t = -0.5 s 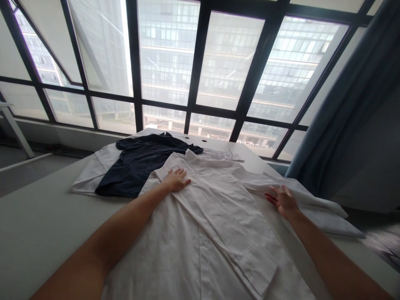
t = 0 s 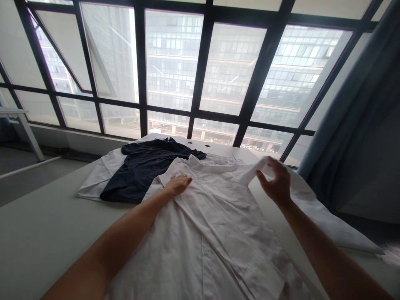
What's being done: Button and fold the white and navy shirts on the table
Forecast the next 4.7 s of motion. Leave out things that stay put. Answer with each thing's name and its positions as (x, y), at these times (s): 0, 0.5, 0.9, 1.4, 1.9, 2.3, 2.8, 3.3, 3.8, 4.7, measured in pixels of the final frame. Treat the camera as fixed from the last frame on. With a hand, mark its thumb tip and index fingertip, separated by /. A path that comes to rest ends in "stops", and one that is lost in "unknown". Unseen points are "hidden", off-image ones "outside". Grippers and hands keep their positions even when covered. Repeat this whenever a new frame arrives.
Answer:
left hand: (192, 176)/(191, 176) (196, 183)/(192, 183) (213, 193)/(211, 183) (174, 163)/(171, 162) (149, 217)/(144, 219) (164, 247)/(179, 221) (174, 230)/(166, 232) outside/(208, 245) (203, 215)/(204, 201) (218, 211)/(218, 203)
right hand: (255, 171)/(264, 157) (206, 219)/(204, 209) (223, 201)/(219, 196) (233, 197)/(228, 194) (249, 193)/(245, 186) (244, 195)/(238, 190) (239, 200)/(232, 201) (230, 200)/(230, 200) (232, 202)/(231, 192) (217, 202)/(219, 191)

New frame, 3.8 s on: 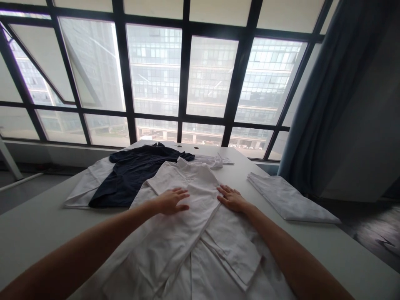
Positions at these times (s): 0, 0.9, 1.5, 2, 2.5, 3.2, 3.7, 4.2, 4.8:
white long-sleeved button shirt: (191, 218) (192, 218) (193, 215) (194, 214) (194, 214) (198, 216) (202, 218) (200, 218) (197, 219)
left hand: (190, 210)/(191, 198) (204, 206)/(205, 199) (213, 173)/(211, 169) (215, 165)/(211, 165) (214, 163)/(213, 164) (216, 172)/(215, 174) (217, 170)/(216, 169) (219, 177)/(216, 173) (201, 178)/(199, 171)
right hand: (217, 197)/(217, 188) (203, 198)/(206, 188) (205, 201)/(204, 192) (205, 200)/(205, 192) (205, 200)/(204, 192) (227, 188)/(228, 190) (236, 190)/(236, 190) (217, 194)/(221, 186) (216, 194)/(221, 186)

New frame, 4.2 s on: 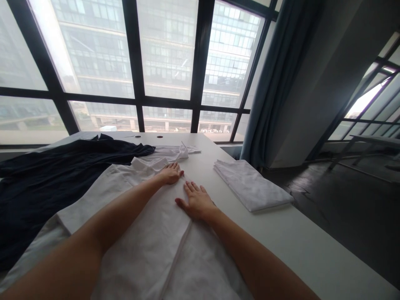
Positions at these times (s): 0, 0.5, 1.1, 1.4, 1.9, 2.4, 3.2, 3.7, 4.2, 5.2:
white long-sleeved button shirt: (161, 227) (157, 231) (152, 230) (152, 230) (152, 230) (152, 230) (152, 230) (155, 233) (156, 231) (172, 236)
left hand: (183, 172)/(180, 166) (157, 178)/(157, 168) (126, 183)/(123, 174) (125, 187)/(127, 179) (127, 242)/(135, 216) (108, 249)/(117, 222) (107, 247)/(118, 221) (61, 245)/(62, 224) unknown
right hand: (175, 198)/(183, 184) (176, 197)/(184, 184) (176, 189)/(183, 178) (178, 188)/(183, 178) (147, 221)/(153, 201) (177, 204)/(179, 190) outside (206, 199)/(209, 196) (211, 212)/(214, 209) (213, 223)/(215, 217)

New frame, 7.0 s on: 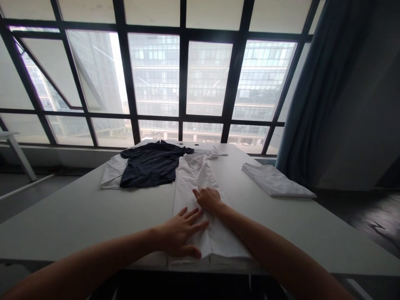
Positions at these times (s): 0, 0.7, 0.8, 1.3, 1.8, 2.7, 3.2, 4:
white long-sleeved button shirt: (200, 202) (201, 211) (199, 207) (205, 192) (206, 189) (204, 187) (200, 190) (200, 188)
left hand: (202, 261)/(209, 222) (204, 194)/(198, 204) (205, 179)/(198, 185) (214, 164)/(209, 161) (211, 159)/(209, 159) (215, 168)/(213, 165) (196, 161)/(196, 159) (202, 168)/(199, 169)
right hand: (193, 190)/(199, 195) (187, 206)/(191, 199) (186, 203)/(191, 195) (189, 200)/(190, 192) (189, 197)/(191, 194) (191, 195)/(194, 194) (194, 193)/(195, 192) (193, 193)/(193, 184)

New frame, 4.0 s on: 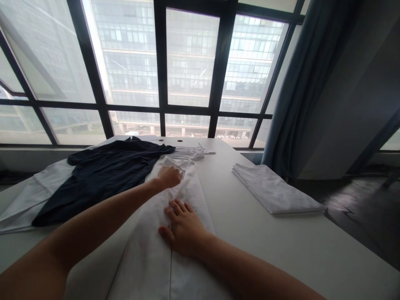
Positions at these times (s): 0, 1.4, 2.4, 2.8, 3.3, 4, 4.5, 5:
white long-sleeved button shirt: (174, 215) (169, 277) outside (165, 241) (169, 229) (166, 254) (171, 246) (167, 242)
left hand: (182, 175)/(178, 176) (147, 240)/(158, 220) unknown
right hand: (159, 228)/(164, 207) (194, 207)/(189, 199) (201, 248)/(199, 246) (195, 213)/(206, 220) (197, 218)/(201, 216) (205, 239)/(203, 210) (213, 262)/(215, 231) (178, 227)/(181, 206)

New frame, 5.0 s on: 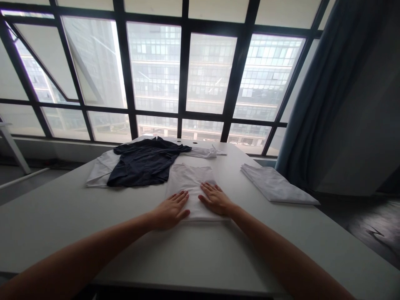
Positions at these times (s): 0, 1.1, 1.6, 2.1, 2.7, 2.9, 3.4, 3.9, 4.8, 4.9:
white long-sleeved button shirt: (195, 193) (186, 202) (183, 200) (183, 200) (183, 200) (192, 199) (196, 193) (198, 196) (268, 164) hidden
left hand: (191, 212)/(191, 196) (193, 234)/(201, 209) (192, 229)/(200, 207) (178, 196)/(177, 187) (179, 195)/(179, 187) (179, 194)/(179, 186) (182, 203)/(176, 205) (194, 215)/(197, 201) (204, 213)/(208, 195) unknown
right hand: (197, 196)/(199, 186) (194, 186)/(195, 176) (195, 173)/(198, 169) (197, 173)/(204, 171) (196, 187)/(202, 178) (208, 187)/(210, 180) (213, 187)/(223, 192) unknown

